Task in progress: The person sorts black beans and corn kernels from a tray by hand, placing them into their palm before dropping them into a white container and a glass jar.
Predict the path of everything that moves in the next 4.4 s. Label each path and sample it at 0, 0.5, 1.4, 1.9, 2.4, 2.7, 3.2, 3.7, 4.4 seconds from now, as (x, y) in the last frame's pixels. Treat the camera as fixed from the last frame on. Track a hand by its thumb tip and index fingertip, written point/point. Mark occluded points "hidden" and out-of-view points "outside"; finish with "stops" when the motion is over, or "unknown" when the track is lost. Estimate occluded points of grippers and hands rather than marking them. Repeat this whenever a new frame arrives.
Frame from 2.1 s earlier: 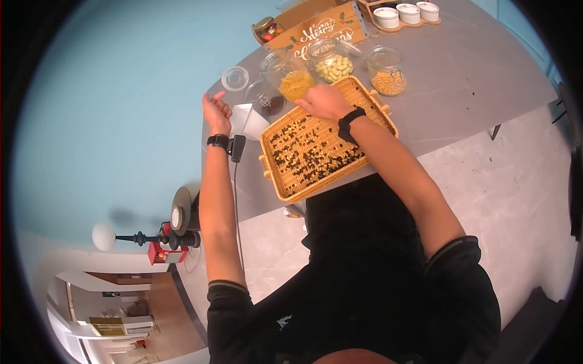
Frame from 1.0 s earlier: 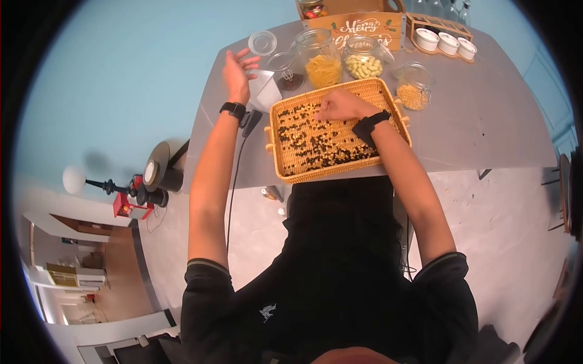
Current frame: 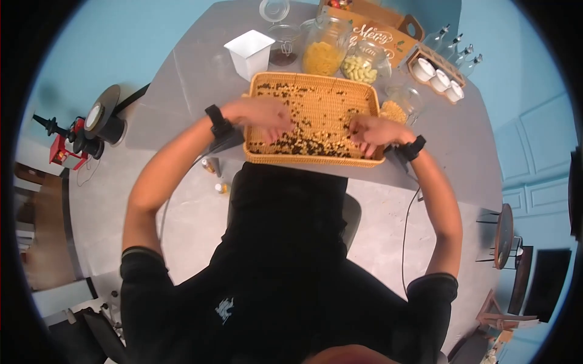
handful of black beans and corn kernels: hidden (306, 139) (309, 99) (304, 90) (301, 90) (301, 90) (300, 92) (304, 91) (306, 91)
left hand: (291, 127)/(285, 131) (307, 120)/(300, 140) (314, 77)/(325, 90) (303, 68)/(315, 79) (300, 71)/(311, 81) (300, 72)/(309, 82) (302, 74)/(309, 81) (304, 72)/(319, 86) (299, 67)/(318, 85)
right hand: (350, 137)/(350, 133) (318, 135)/(310, 131) (331, 73)/(326, 73) (317, 87)/(313, 82) (318, 93)/(312, 86) (317, 94)/(310, 87) (313, 94)/(309, 89) (348, 72)/(347, 71) (337, 75)/(332, 71)

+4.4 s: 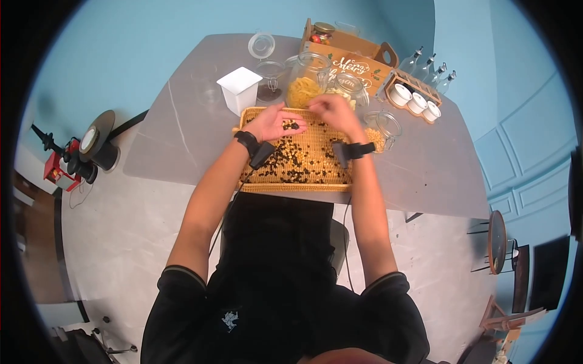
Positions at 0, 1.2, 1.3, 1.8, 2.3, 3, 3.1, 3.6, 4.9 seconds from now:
right hand: (318, 108)/(314, 105) (299, 113)/(297, 113) (303, 108)/(301, 107) (339, 99)/(337, 98) (351, 107)/(353, 101) (288, 129)/(286, 126) (289, 126)/(287, 123) (287, 129)/(284, 125) (396, 113)/(396, 110)

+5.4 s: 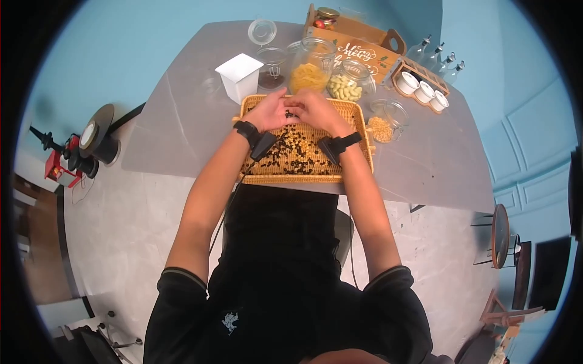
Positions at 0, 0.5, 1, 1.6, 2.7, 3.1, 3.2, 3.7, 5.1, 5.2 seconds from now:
right hand: (294, 109)/(290, 104) (291, 112)/(289, 107) (316, 85)/(309, 85) (296, 111)/(297, 111) (295, 113)/(294, 111) (295, 118)/(293, 113) (295, 118)/(294, 115) (313, 93)/(316, 97) (312, 91)/(312, 98) (320, 85)/(322, 91)

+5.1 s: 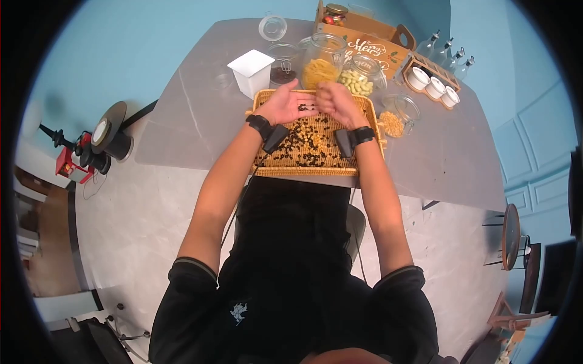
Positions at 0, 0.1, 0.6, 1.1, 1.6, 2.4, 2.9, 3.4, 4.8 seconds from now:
left hand: (298, 79)/(317, 99) (298, 79)/(318, 100) (298, 78)/(318, 99) (301, 80)/(318, 101) (302, 78)/(321, 104) (302, 78)/(320, 103) (300, 80)/(319, 99) (296, 85)/(312, 95) (309, 101)/(318, 97)
right hand: (323, 85)/(324, 92) (331, 79)/(333, 85) (304, 107)/(301, 104) (303, 116)/(306, 114) (333, 82)/(335, 88) (406, 94)/(405, 87) (390, 99)/(401, 89) stops

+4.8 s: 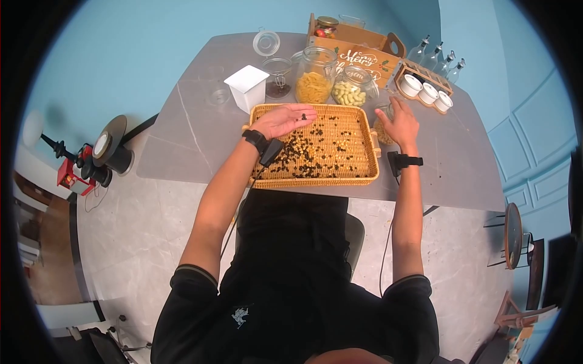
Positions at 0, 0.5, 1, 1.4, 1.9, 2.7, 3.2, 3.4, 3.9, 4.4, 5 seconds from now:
left hand: (303, 114)/(312, 110) (296, 97)/(297, 107) (255, 40)/(244, 54) (250, 44)/(257, 55) (242, 38)/(265, 46) (258, 62)/(277, 61) (293, 108)/(303, 115) (301, 119)/(310, 122) (313, 126)/(322, 130) (319, 139)/(324, 143) (322, 141)/(328, 142)
right hand: (379, 111)/(394, 98) (379, 111)/(393, 98) (379, 111)/(394, 99) (379, 111)/(393, 98) (380, 110)/(395, 95) (484, 263)/(531, 229) (389, 99)/(397, 107) (375, 104)/(392, 123) (372, 100)/(380, 124) (378, 97)/(390, 123) (382, 97)/(392, 115)

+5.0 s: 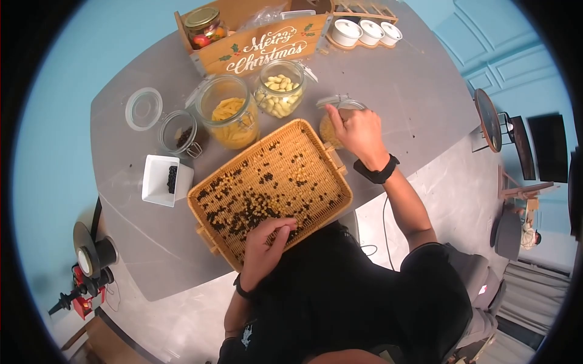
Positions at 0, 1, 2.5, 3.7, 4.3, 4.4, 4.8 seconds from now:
left hand: (287, 228)/(292, 221) (242, 222)/(248, 214) (262, 247)/(260, 234) (280, 249)/(280, 236) (279, 250)/(280, 238) (277, 251)/(277, 239) (282, 253)/(280, 242)
right hand: (328, 110)/(347, 126) (268, 173)/(279, 174) (160, 233)/(181, 198) (173, 229)/(178, 198) (155, 223)/(175, 207) (170, 230)/(189, 216) (251, 207)/(241, 206)

